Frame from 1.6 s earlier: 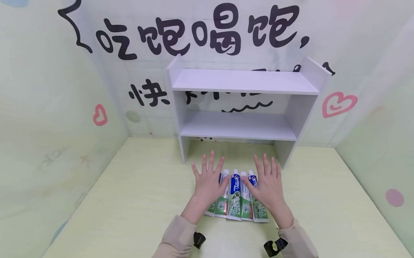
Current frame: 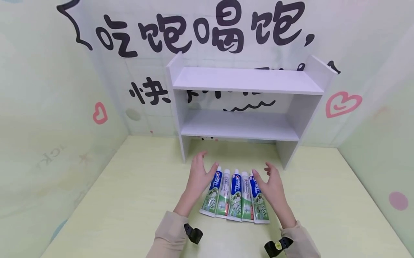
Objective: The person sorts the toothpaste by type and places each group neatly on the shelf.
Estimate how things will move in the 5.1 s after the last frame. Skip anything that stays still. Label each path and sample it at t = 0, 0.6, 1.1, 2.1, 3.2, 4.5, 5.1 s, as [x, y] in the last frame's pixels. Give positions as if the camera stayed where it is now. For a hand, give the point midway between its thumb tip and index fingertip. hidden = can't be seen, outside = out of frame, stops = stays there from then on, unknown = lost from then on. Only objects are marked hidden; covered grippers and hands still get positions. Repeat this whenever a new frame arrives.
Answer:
blue and green Crest toothpaste tube: [258, 199] [258, 199] [258, 199] [258, 199] [259, 202] [259, 201] [263, 192]
left hand: [205, 157] [194, 154] [182, 147] [177, 140] stops
right hand: [252, 167] [254, 172] [255, 177] [253, 186] [250, 196] [252, 196] [256, 187]

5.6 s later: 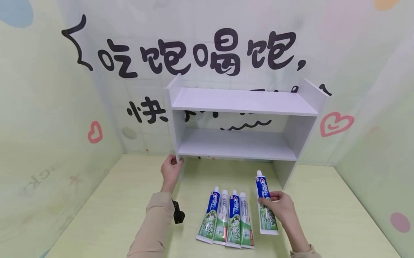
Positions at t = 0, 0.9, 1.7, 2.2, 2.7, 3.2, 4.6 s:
blue and green Crest toothpaste tube: [265, 204] [266, 180] [265, 165] [265, 157] [264, 153] [264, 146] [264, 146]
right hand: [257, 198] [259, 175] [258, 160] [258, 152] [257, 147] [257, 143] [258, 143]

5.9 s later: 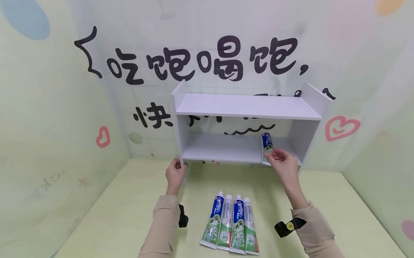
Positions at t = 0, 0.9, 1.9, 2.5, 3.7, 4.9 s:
white and green toothpaste tube: [250, 226] [250, 226] [250, 226] [252, 220] [251, 224] [256, 219]
right hand: [262, 152] [263, 176] [247, 208] [244, 214] [243, 222] [249, 216]

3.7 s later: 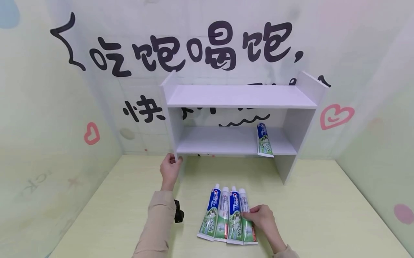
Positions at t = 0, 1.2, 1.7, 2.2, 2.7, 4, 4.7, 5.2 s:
white and green toothpaste tube: [247, 217] [251, 212] [256, 204] [257, 195] [257, 188] [257, 178] stops
right hand: [239, 215] [244, 209] [249, 201] [250, 192] [250, 185] [250, 177] stops

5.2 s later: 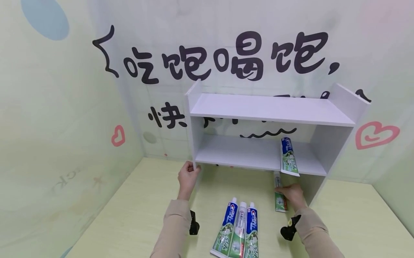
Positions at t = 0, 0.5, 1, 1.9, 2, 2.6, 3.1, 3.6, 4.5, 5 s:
right hand: [272, 191] [272, 190] [275, 187] [268, 188] [267, 189] [257, 203] [250, 217] [248, 223] [247, 228] [248, 224]

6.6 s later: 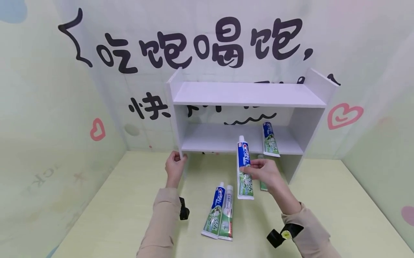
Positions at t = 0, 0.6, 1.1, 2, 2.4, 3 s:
blue and green Crest toothpaste tube: [245, 168] [244, 158] [243, 151] [239, 140] stops
right hand: [239, 166] [238, 155] [237, 147] [234, 139] stops

